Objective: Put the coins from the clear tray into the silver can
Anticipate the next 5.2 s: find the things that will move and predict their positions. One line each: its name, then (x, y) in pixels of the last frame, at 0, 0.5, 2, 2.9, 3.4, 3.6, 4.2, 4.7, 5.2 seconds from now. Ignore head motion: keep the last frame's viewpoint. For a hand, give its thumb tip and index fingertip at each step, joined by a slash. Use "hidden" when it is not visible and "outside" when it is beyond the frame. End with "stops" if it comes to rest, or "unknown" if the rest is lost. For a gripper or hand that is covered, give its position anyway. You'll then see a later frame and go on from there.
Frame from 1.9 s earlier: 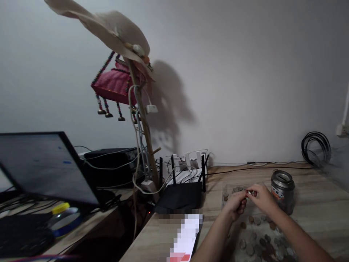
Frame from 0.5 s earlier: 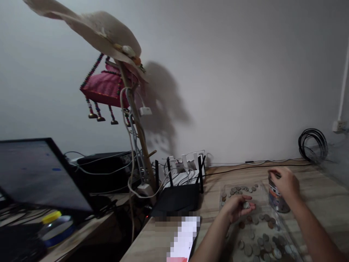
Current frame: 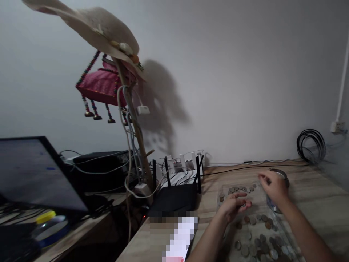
handful of coins: hidden hidden hidden hidden hidden hidden (259, 237) (249, 194) (243, 197)
left hand: (246, 203)/(246, 194) (245, 197)/(248, 197) (246, 206)/(248, 210) (262, 260)/(264, 245) outside/(270, 258) outside (264, 248)/(264, 244) (246, 194)/(247, 191) (247, 197)/(243, 197)
right hand: (262, 178)/(258, 175) (250, 192)/(247, 192) (280, 173)/(279, 173) (268, 256)/(261, 247) outside outside (266, 248)/(268, 249) (271, 170)/(268, 170) (280, 174)/(278, 175)

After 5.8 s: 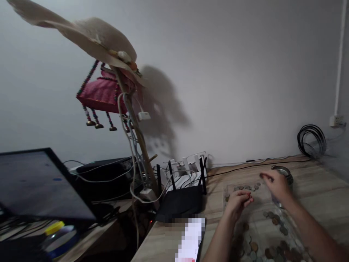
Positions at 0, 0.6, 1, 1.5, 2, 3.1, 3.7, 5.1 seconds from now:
left hand: (251, 196)/(249, 194) (250, 200)/(250, 193) (249, 196)/(249, 190) (250, 194)/(252, 192) (239, 183)/(251, 188) (265, 222)/(267, 223) (291, 254)/(292, 259) (281, 254)/(281, 254)
right hand: (265, 176)/(260, 175) (283, 169)/(282, 169) (248, 199)/(244, 197) (284, 169)/(283, 168) (252, 198)/(248, 200) (267, 198)/(264, 199) outside/(291, 259) outside/(298, 258)

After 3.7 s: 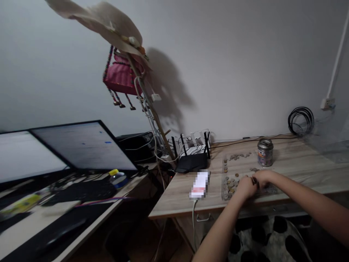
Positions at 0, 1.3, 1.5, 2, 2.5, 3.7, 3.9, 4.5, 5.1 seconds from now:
handful of coins: hidden hidden hidden (239, 179) (232, 178) (235, 159) stops
left hand: (258, 185)/(258, 187) (253, 186)/(254, 188) (253, 186)/(254, 188) (239, 172)/(242, 172) (234, 174)/(233, 170) (236, 157)/(239, 156) (237, 159)/(240, 158) (237, 156)/(236, 157) (237, 155)/(237, 157)
right hand: (261, 190)/(258, 187) (265, 193)/(263, 189) (267, 195)/(264, 190) (257, 186)/(258, 185) (247, 177)/(246, 175) (237, 154)/(240, 155) (237, 157)/(238, 158) (263, 141)/(262, 142) (239, 156)/(236, 154)

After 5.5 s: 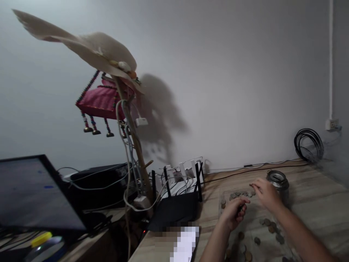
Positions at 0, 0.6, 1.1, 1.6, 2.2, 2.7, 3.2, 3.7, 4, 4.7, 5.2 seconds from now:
left hand: (246, 200)/(248, 200) (243, 206)/(244, 197) (247, 202)/(245, 192) unknown
right hand: (255, 185)/(251, 186) (276, 174)/(275, 175) (253, 188)/(251, 189) (250, 202)/(247, 204) (278, 175)/(276, 176) (251, 190)/(248, 190) (251, 198)/(249, 199) (248, 195)/(245, 196) (247, 199)/(242, 196) (275, 173)/(275, 173) (275, 174)/(273, 170)

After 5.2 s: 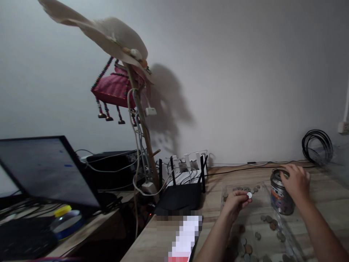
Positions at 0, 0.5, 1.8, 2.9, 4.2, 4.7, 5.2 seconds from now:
left hand: (250, 197)/(248, 194) (248, 200)/(249, 195) (242, 188)/(249, 193) (242, 191)/(246, 192) (241, 189)/(244, 189) (246, 195)/(243, 190) (247, 192)/(248, 193)
right hand: (280, 173)/(279, 169) (256, 192)/(250, 188) (248, 200)/(245, 202) (282, 172)/(280, 170) (283, 171)/(282, 171) (252, 191)/(250, 190) (249, 205)/(246, 195)

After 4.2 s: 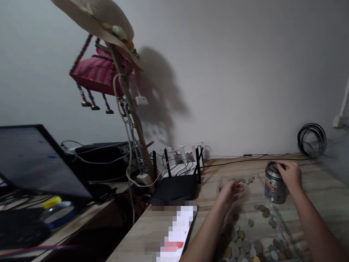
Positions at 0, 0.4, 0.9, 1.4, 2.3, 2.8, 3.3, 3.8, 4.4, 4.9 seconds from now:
handful of coins: hidden hidden hidden hidden hidden hidden (235, 229) (235, 223) (234, 216) (240, 186)
left hand: (235, 181)/(238, 181) (240, 187)/(238, 182) (241, 184)/(242, 185) (242, 226)/(241, 223) (236, 218)/(238, 218) (235, 214)/(240, 213) (231, 216)/(232, 210) unknown
right hand: (278, 163)/(276, 163) (247, 183)/(245, 182) (243, 196)/(240, 187) (252, 254)/(243, 227) outside/(241, 246) (255, 260)/(250, 259) (239, 219)/(237, 216) outside/(263, 260) (237, 214)/(232, 216) (243, 185)/(240, 186)

